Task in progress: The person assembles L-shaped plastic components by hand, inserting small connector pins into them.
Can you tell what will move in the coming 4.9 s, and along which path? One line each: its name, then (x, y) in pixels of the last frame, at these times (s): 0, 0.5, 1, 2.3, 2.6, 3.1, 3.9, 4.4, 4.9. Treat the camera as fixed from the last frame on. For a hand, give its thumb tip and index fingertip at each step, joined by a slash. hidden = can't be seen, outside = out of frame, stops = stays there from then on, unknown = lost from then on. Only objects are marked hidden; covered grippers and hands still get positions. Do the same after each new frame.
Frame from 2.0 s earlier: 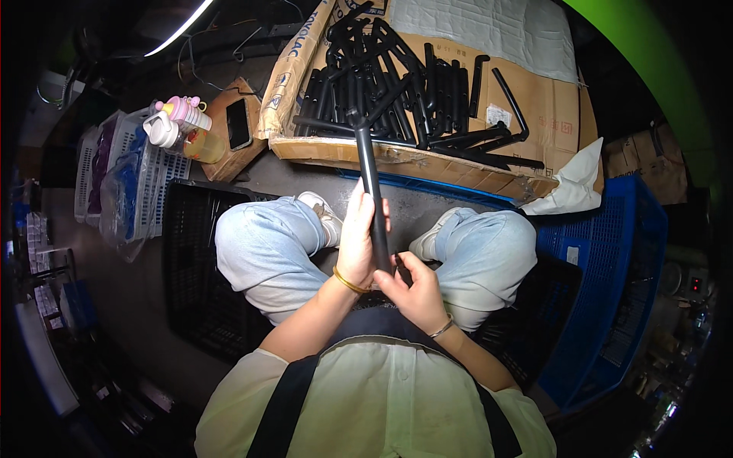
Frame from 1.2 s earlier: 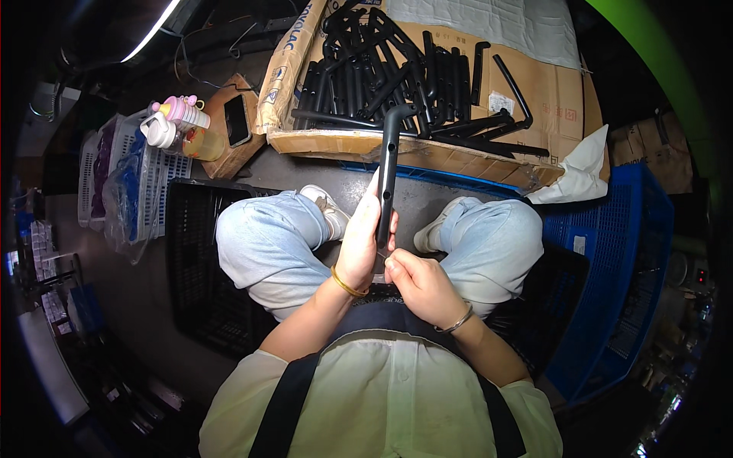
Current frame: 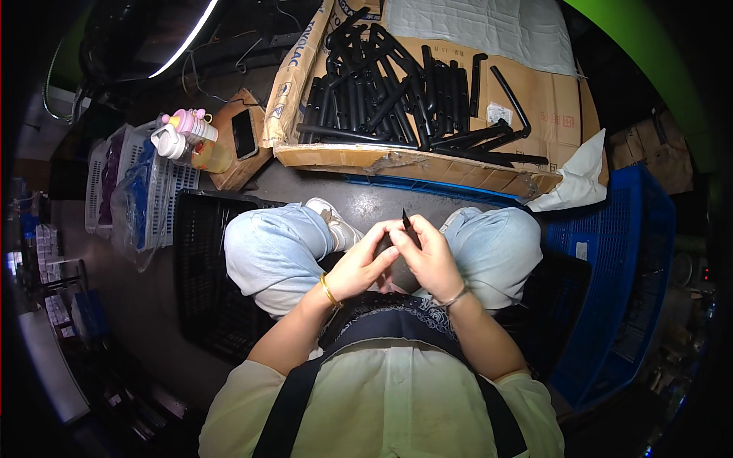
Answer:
black L-shaped plastic tube: (384, 243) (386, 244) (387, 246) (358, 235) (357, 228) (350, 231) (377, 248) (504, 360) hidden
small black pointed trimming knife: (410, 229) (398, 245) (400, 248) (373, 243) (394, 234) (391, 217) hidden hidden hidden
left hand: (394, 250)/(400, 227) (391, 244)/(397, 245) (393, 249)/(397, 249) (359, 246)/(359, 242) (353, 267)/(354, 254) (334, 239)/(345, 238) (326, 185)/(364, 199) (388, 203)/(400, 201) (361, 122)/(359, 112)
right hand: (397, 230)/(393, 230) (402, 249)/(403, 251) (404, 254)/(406, 259) (374, 248)/(368, 263) (397, 231)/(393, 250) (373, 222)/(372, 230) (384, 295)/(400, 288) (501, 355)/(498, 361) (541, 307)/(535, 309)

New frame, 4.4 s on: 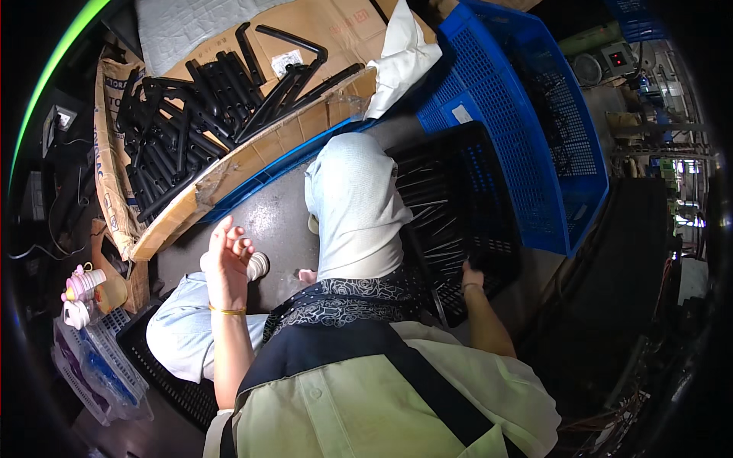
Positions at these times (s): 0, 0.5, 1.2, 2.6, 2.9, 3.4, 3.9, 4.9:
black L-shaped plastic tube: (173, 145) (173, 145) (166, 157) (174, 226) (177, 225) (167, 230) (171, 256) (182, 253)
small black pointed trimming knife: hidden hidden (382, 169) (231, 287) (233, 287) (231, 287) (226, 293) (224, 291)
left hand: (218, 231)/(231, 219) (167, 177)/(163, 170) (164, 165)/(166, 171) (179, 247)/(191, 224) (180, 247)/(194, 224) (174, 253)/(190, 233) (168, 260)/(183, 235) (181, 270)/(199, 248)
right hand: (462, 258)/(465, 262) (460, 194)/(456, 199) (356, 168)/(350, 176) (232, 291)/(243, 292) (234, 293)/(245, 291) (230, 291)/(247, 293) (228, 293)/(240, 297) (224, 294)/(242, 305)

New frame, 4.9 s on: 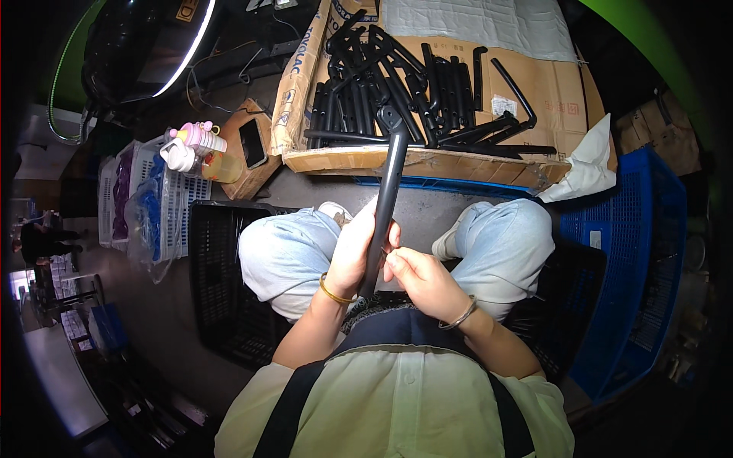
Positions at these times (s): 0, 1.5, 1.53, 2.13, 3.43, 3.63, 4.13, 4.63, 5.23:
black L-shaped plastic tube: (386, 200) (374, 251) (374, 251) (356, 265) (349, 233) (349, 245) (346, 262) (367, 240) (342, 232)
small black pointed trimming knife: (388, 254) (394, 245) (394, 245) (416, 229) (402, 232) (381, 236) hidden hidden hidden
left hand: (372, 211)/(394, 206) (382, 247)/(391, 238) (383, 247)/(391, 238) (377, 242)/(381, 235) (339, 256)/(345, 239) (342, 254)/(348, 238) (280, 207)/(326, 201) (349, 241)/(376, 238) (328, 231)/(344, 205)
right hand: (390, 257)/(391, 274) (398, 249)/(395, 256) (398, 249)/(396, 257) (401, 228)/(397, 230) (405, 231)/(398, 249) (364, 237)/(366, 236) (368, 309)/(380, 294) (374, 292)/(384, 281) (356, 291)/(369, 266)

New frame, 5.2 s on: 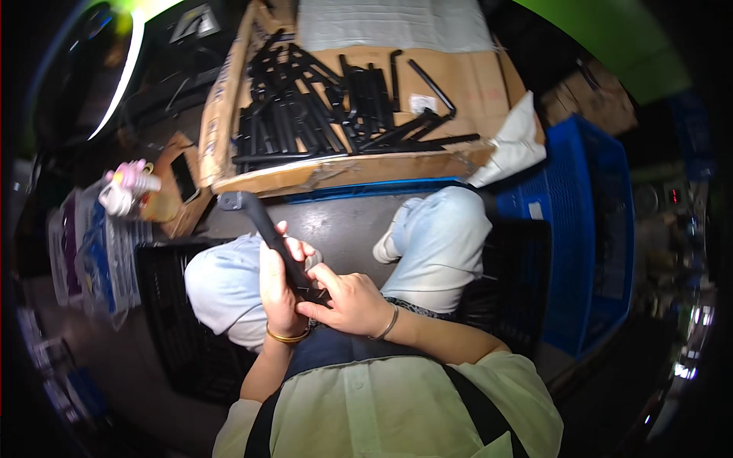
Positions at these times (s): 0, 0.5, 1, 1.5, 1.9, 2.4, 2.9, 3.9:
black L-shaped plastic tube: (278, 250) (514, 251) hidden hidden hidden hidden hidden hidden
black L-shaped plastic tube: hidden hidden hidden hidden (320, 107) (330, 118) (331, 196) (317, 201)
small black pointed trimming knife: hidden hidden hidden (443, 193) (448, 179) (442, 185) (413, 210) (333, 279)
left hand: (264, 250)/(277, 223) (343, 234)/(348, 219) (342, 187)/(341, 177) (353, 141)/(356, 123) (344, 118)/(334, 119) (340, 170)/(340, 166) (330, 217)/(344, 216) (308, 237)/(332, 220)
right hand: (304, 305)/(311, 279) (516, 244)/(507, 252) (524, 218)/(519, 226) (452, 148)/(439, 150) (455, 141)/(442, 144) (435, 143)/(421, 145) (369, 242)/(360, 248) (336, 279)/(340, 289)

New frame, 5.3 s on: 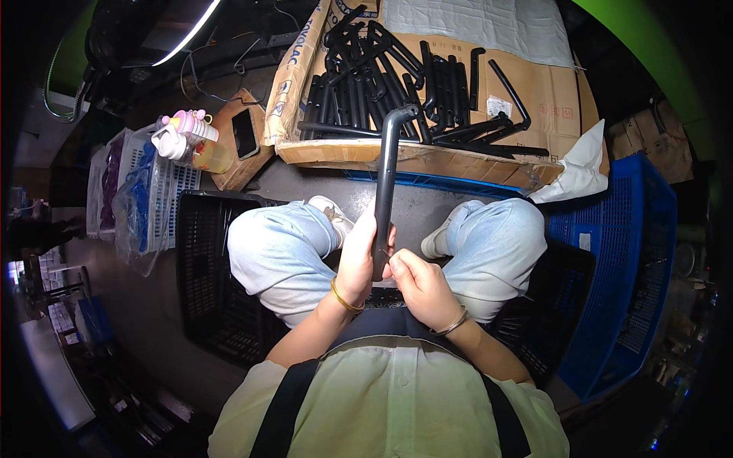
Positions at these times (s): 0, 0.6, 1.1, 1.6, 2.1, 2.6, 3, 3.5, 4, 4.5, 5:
black L-shaped plastic tube: (385, 189) (394, 193) (391, 207) (389, 237) (385, 245) (386, 245) (382, 245) (372, 234) (380, 224) (374, 244) (380, 248)
small black pointed trimming knife: (388, 262) (388, 264) (399, 239) (410, 215) (400, 243) (401, 237) (402, 232) (387, 240) (407, 236) (412, 223) (421, 236)
left hand: (371, 213)/(390, 203) (376, 221)/(385, 198) (377, 224)/(392, 210) (393, 243)/(398, 228) (389, 241)/(397, 239) (389, 246)/(393, 246) (369, 221)/(376, 222) (375, 239)/(373, 235) (345, 251)/(363, 244) (317, 219)/(353, 220) (320, 188)/(367, 193)
right hand: (395, 259)/(390, 271) (392, 263)/(389, 275) (423, 231)/(420, 235) (412, 216)/(403, 224) (405, 250)/(403, 253) (421, 236)/(419, 245) (408, 235)/(398, 253) (389, 245)/(382, 262) (410, 232)/(405, 253) (388, 228)/(391, 228) (388, 294)/(403, 285)

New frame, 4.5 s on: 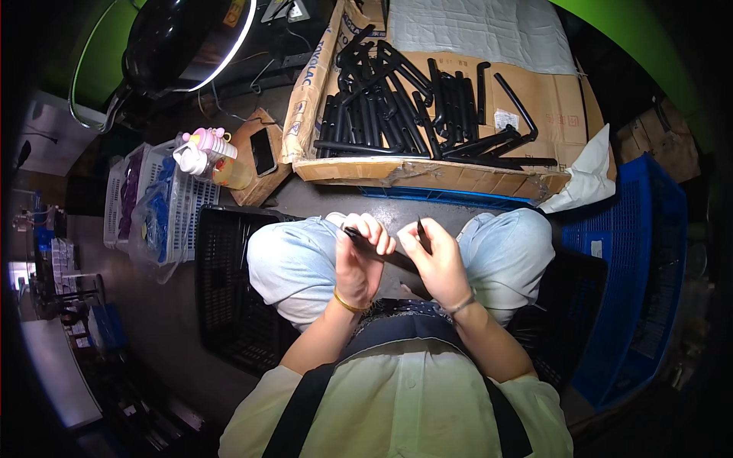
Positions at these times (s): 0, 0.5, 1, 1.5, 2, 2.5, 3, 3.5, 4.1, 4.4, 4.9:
black L-shaped plastic tube: (387, 254) (393, 258) (460, 239) (236, 299) hidden hidden hidden hidden hidden hidden hidden
black L-shaped plastic tube: (357, 148) (357, 148) (357, 148) (357, 148) (357, 148) (357, 148) (357, 148) (357, 148) (357, 148) (371, 154) (362, 161)
small black pointed trimming knife: (423, 235) (432, 247) (440, 257) (447, 266) (441, 260) (516, 246) (435, 232) (504, 214) (546, 216) (546, 229) (515, 236)
left hand: (333, 231)/(367, 232) (336, 202)/(380, 206) (460, 250)/(476, 244) (242, 302)/(241, 299) (237, 289)/(229, 285) (362, 112)/(389, 103) (417, 138)/(460, 145) (412, 148)/(450, 147) (365, 136)/(373, 123) (348, 156)/(347, 147) (355, 162)/(367, 163)
right hand: (400, 239)/(403, 239) (400, 303)/(416, 295) (446, 286)/(454, 278) (435, 264)/(431, 261) (439, 258)/(441, 251) (515, 222)/(505, 221) (429, 231)/(425, 211) (484, 201)/(479, 211) (563, 189)/(552, 183) (576, 203)/(565, 193) (537, 202)/(521, 204)

